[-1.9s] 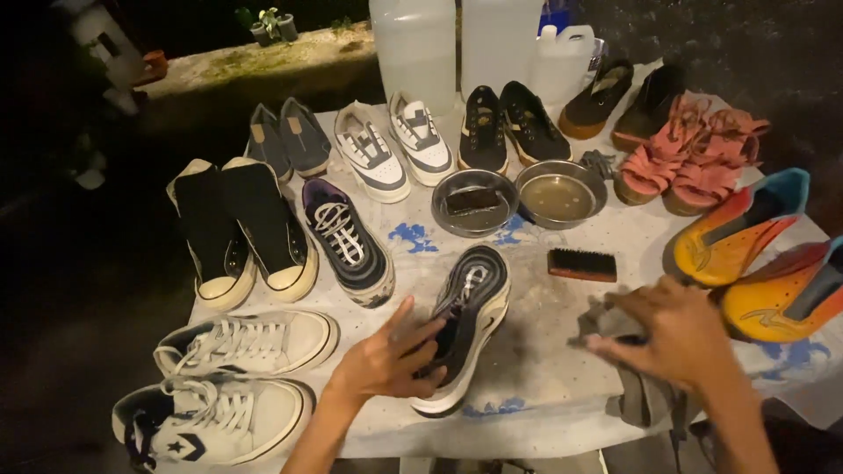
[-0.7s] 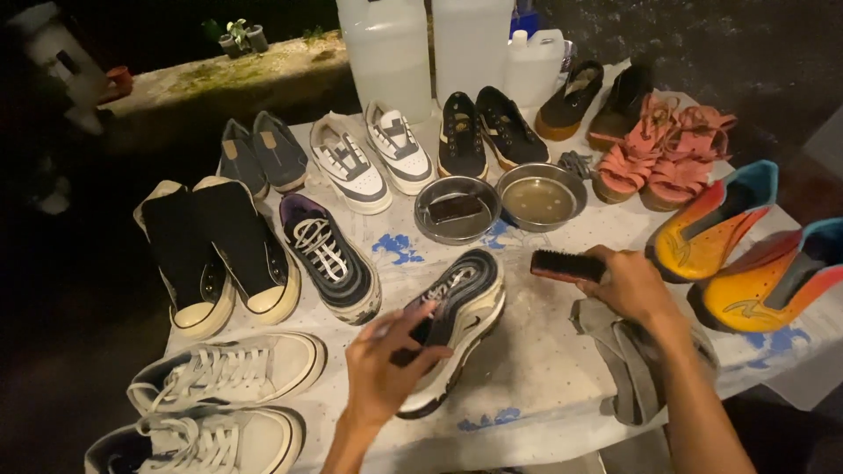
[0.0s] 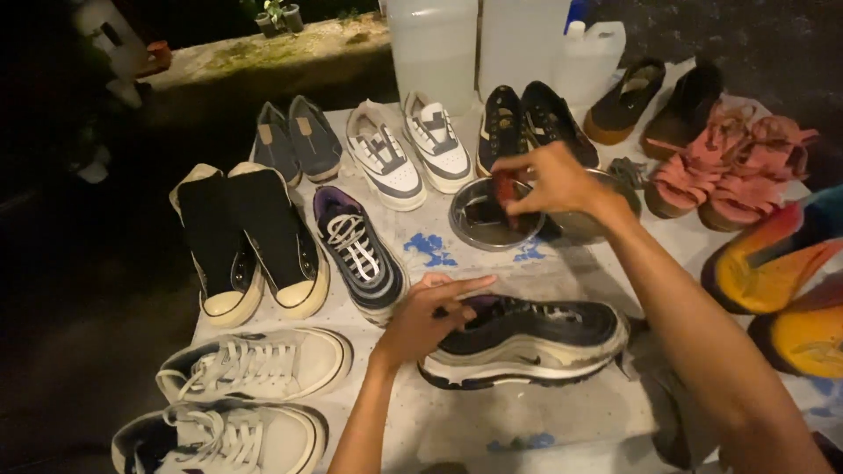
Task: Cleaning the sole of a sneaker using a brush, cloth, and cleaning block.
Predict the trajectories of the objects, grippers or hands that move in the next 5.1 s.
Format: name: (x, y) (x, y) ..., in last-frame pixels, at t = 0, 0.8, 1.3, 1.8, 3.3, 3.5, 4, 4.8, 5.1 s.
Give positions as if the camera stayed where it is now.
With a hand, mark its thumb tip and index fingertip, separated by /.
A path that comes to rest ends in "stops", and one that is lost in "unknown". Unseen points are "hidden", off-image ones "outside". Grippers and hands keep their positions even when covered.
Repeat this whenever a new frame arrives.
black and gray Nike sneaker: (522, 342) (521, 344) (519, 343) (513, 325) (528, 355) stops
red shoe brush: (508, 195) (491, 228) (491, 229) (494, 228) (491, 217) (491, 208) (495, 203) stops
left hand: (478, 314)/(491, 281) (470, 306)/(486, 285) (462, 295)/(478, 276) (440, 259)/(468, 255) (483, 346)/(497, 291) (494, 337)/(498, 283) (492, 351)/(487, 283) (497, 341)/(501, 293) (504, 321)/(516, 312)
right hand: (509, 214)/(494, 170) (496, 241)/(480, 222) (491, 244)/(485, 224) (500, 243)/(496, 220) (500, 233)/(488, 211) (499, 222)/(486, 201) (501, 219)/(482, 194) (503, 225)/(482, 188) (502, 225)/(482, 187)

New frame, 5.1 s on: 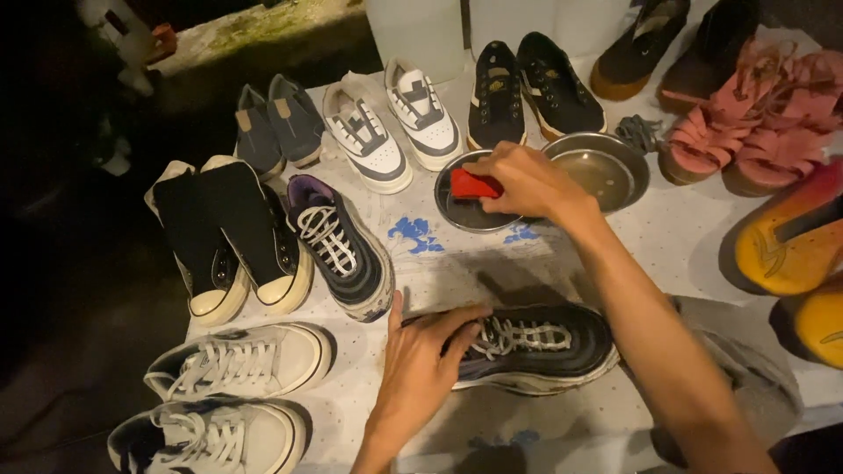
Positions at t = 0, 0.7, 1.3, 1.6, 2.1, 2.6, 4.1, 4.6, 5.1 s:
left hand: (473, 325)/(490, 312) (488, 327)/(489, 316) (532, 344)/(502, 339) (514, 339)/(511, 307) (503, 351)/(497, 352) (487, 351)/(502, 364) (481, 316)/(479, 306) (433, 328)/(479, 325) (508, 343)/(500, 287)
right hand: (488, 207)/(464, 165) (486, 205)/(470, 173) (487, 200)/(477, 173) (492, 202)/(486, 180) (491, 202)/(483, 181) (493, 197)/(489, 179) (487, 200)/(477, 186) (489, 197)/(464, 173) (488, 198)/(463, 174)

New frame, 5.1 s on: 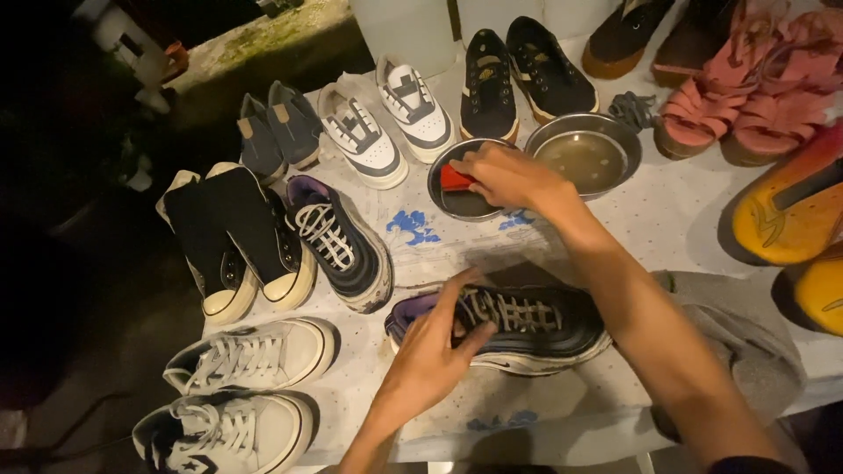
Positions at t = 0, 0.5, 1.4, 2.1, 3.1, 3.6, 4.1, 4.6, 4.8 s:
black and gray Nike sneaker: (503, 329) (505, 329) (502, 330) (504, 329) (505, 326) (506, 321) (487, 321) (476, 313) (477, 314)
red shoe brush: (466, 176) (467, 172) (466, 167) (463, 157) (460, 168) (463, 159) (481, 148) (572, 142) (571, 151)
left hand: (491, 324)/(483, 271) (491, 361)/(474, 276) (486, 313)/(482, 276) (495, 307)/(475, 254) (499, 308)/(486, 262) (497, 296)/(486, 255) (455, 284)/(469, 260) (462, 287)/(461, 239) (462, 287)/(462, 242)
right hand: (478, 186)/(452, 164) (476, 183)/(456, 161) (473, 175)/(472, 175) (474, 167)/(455, 147) (468, 178)/(451, 155) (470, 171)/(448, 143) (482, 164)/(461, 126) (574, 158)/(565, 129) (573, 165)/(563, 138)

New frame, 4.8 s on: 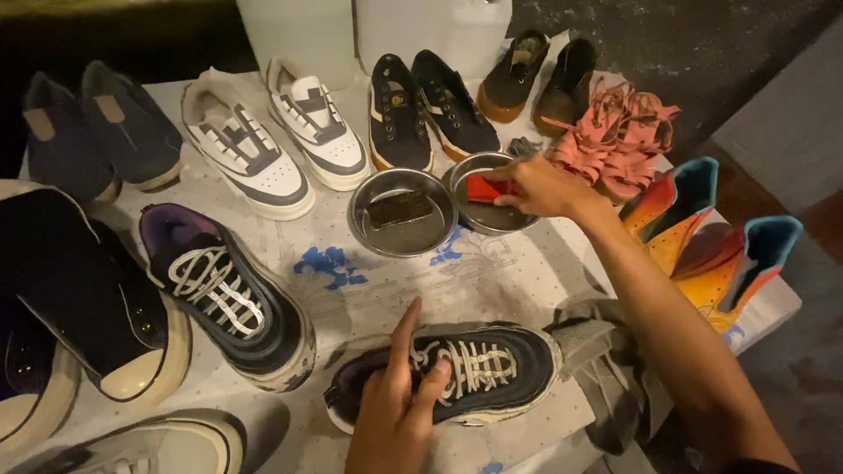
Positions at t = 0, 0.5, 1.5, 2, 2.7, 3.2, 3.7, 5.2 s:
red shoe brush: (494, 190) (498, 186) (498, 176) (509, 161) (510, 171) (504, 186) (493, 188) (504, 186)
left hand: (445, 353)/(421, 293) (420, 346)/(424, 298) (422, 354)/(417, 302) (397, 338)/(414, 298) (414, 367)/(417, 359) (418, 359)/(441, 317) (417, 351)/(432, 311) (413, 349)/(430, 308)
right hand: (498, 204)/(484, 176) (497, 202)/(496, 181) (504, 191)/(492, 159) (517, 170)/(496, 144) (515, 187)/(505, 148) (511, 199)/(494, 162) (499, 195)/(475, 171) (522, 199)/(489, 168)

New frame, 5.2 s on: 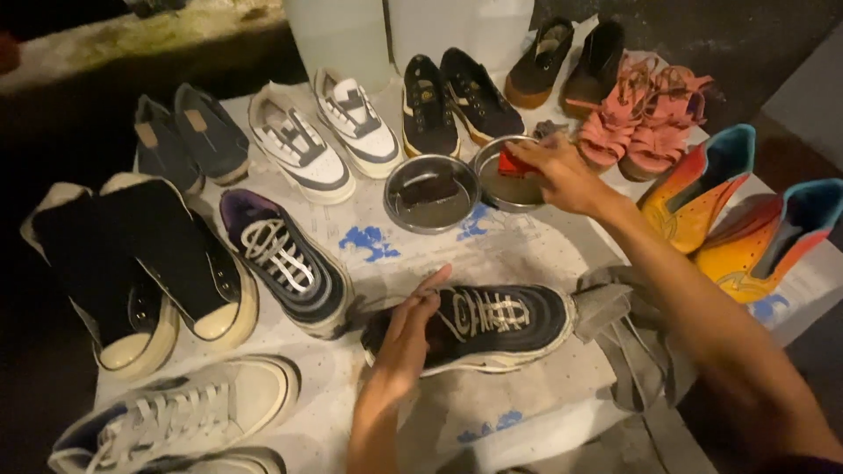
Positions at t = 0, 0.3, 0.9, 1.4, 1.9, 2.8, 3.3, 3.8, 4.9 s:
black and gray Nike sneaker: (472, 329) (471, 329) (457, 329) (455, 336) (461, 327) (458, 327) (462, 330) (461, 335) (471, 341)
red shoe brush: (522, 161) (532, 137) (471, 306) (481, 310) (509, 297) (498, 307) (504, 298) (494, 295) (488, 294)
left hand: (431, 294)/(450, 266) (429, 298)/(446, 265) (427, 303)/(444, 273) (424, 305)/(440, 272) (420, 301)/(442, 268) (418, 298)/(436, 266) (426, 305)/(439, 271) (403, 311)/(418, 267) (404, 294)/(439, 256)
right hand: (540, 172)/(506, 144) (538, 156)/(524, 114) (470, 341)/(473, 279) (467, 339)/(468, 291) (485, 321)/(498, 278) (478, 341)/(491, 299) (479, 321)/(486, 275) (475, 321)/(489, 277) (460, 327)/(465, 283)

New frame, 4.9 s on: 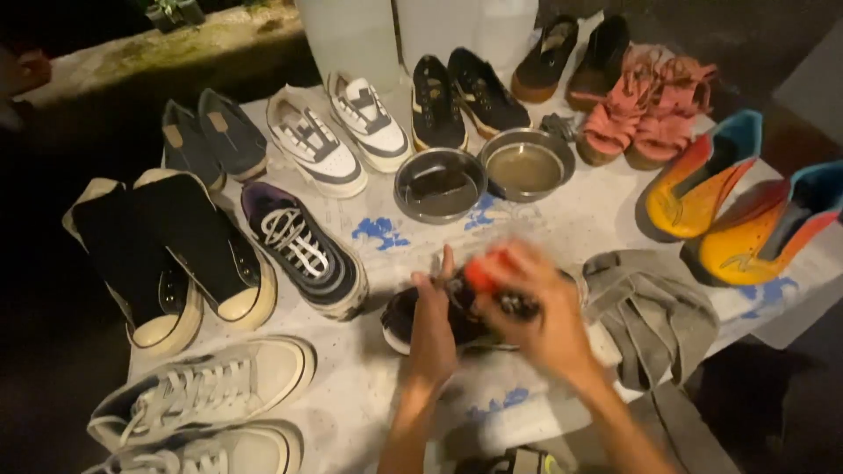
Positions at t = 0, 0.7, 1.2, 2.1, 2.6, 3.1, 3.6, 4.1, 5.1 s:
black and gray Nike sneaker: (477, 316) (488, 319) (491, 320) (519, 321) (521, 320) (517, 315) (522, 318) (519, 318) (536, 309)
red shoe brush: (493, 270) (487, 270) (491, 271) (536, 262) (549, 278) (545, 245) (552, 249) (537, 248) (543, 276)
left hand: (413, 270)/(446, 238) (419, 256)/(435, 222) (425, 253)/(443, 219) (477, 195)/(513, 184) (504, 233)/(529, 204) (454, 171)/(525, 188) (457, 171)/(529, 193) (450, 167)/(530, 190) (457, 174)/(527, 190)
right hand: (466, 302)/(470, 260) (481, 331)/(469, 293) (485, 321)/(464, 275) (515, 293)/(517, 246) (521, 308)/(550, 258) (512, 268)/(537, 229) (513, 275)/(539, 232) (500, 278)/(522, 234) (517, 301)/(542, 251)

